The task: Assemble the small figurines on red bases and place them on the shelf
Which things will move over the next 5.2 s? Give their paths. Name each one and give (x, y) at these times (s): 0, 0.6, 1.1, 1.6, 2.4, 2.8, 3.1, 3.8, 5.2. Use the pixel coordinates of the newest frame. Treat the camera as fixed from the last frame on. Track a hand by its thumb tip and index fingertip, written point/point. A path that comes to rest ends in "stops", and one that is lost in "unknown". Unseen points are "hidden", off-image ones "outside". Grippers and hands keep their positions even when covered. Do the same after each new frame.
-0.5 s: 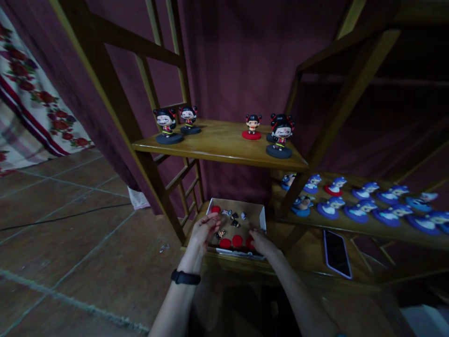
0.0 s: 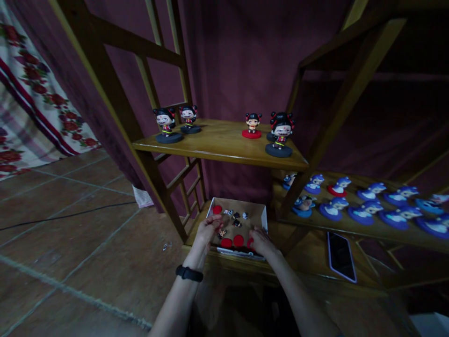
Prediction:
red round base: (246, 236) (239, 225) (233, 226) (225, 225) (223, 224) (231, 227) (233, 225) (234, 228) (234, 230)
small white figurine: (245, 215) (245, 215) (245, 215) (245, 215) (242, 219) (245, 223) (243, 219) (241, 221) (239, 224)
left hand: (223, 221)/(222, 217) (237, 229)/(234, 225) (237, 229)/(234, 230) (227, 224)/(222, 226) (225, 224)/(222, 224) (230, 228)/(226, 225) (231, 227)/(229, 224) (233, 223)/(231, 226) (234, 225)/(233, 229)

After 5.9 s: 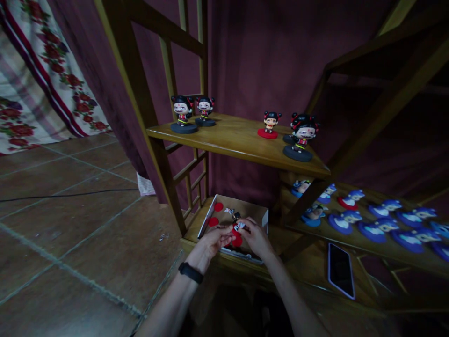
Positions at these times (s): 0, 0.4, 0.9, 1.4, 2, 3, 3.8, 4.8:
red round base: (236, 231) (233, 228) (237, 222) (238, 222) (234, 228) (234, 227) (236, 220) (232, 228)
small white figurine: (240, 226) (234, 218) (237, 225) (237, 228) (233, 218) (232, 217) (234, 224) (232, 219)
left hand: (234, 226)/(233, 229) (232, 223)/(232, 225) (234, 225)/(234, 223) (235, 225)/(234, 223) (231, 221)/(231, 221) stops
right hand: (241, 230)/(236, 224) (240, 228)/(239, 215) (245, 222)/(241, 219) (243, 225)/(240, 219) (240, 224)/(238, 221) (239, 222)/(237, 219) (242, 222)/(240, 216) (238, 225)/(238, 219)

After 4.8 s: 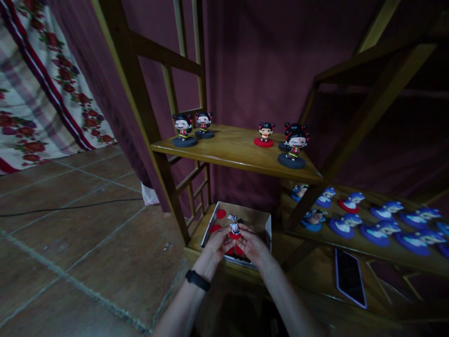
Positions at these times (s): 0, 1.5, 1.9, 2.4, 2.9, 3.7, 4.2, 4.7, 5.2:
red round base: (235, 235) (236, 227) (236, 227) (235, 232) (233, 249) (238, 307) (226, 302) (233, 299) (234, 299)
small white figurine: (234, 226) (237, 220) (236, 220) (234, 225) (233, 238) (239, 296) (225, 291) (233, 290) (235, 289)
left hand: (233, 227)/(233, 228) (241, 231)/(234, 220) (240, 232)/(235, 222) (240, 238)/(234, 228) (237, 257)/(233, 245) (247, 325)/(240, 300) (234, 318)/(229, 295) (240, 310)/(234, 289) (240, 307)/(236, 288)
right hand: (241, 231)/(241, 226) (244, 230)/(242, 221) (243, 230)/(243, 223) (242, 235)/(241, 227) (242, 253)/(241, 244) (249, 318)/(246, 293) (233, 310)/(233, 287) (240, 308)/(240, 287) (242, 310)/(239, 287)

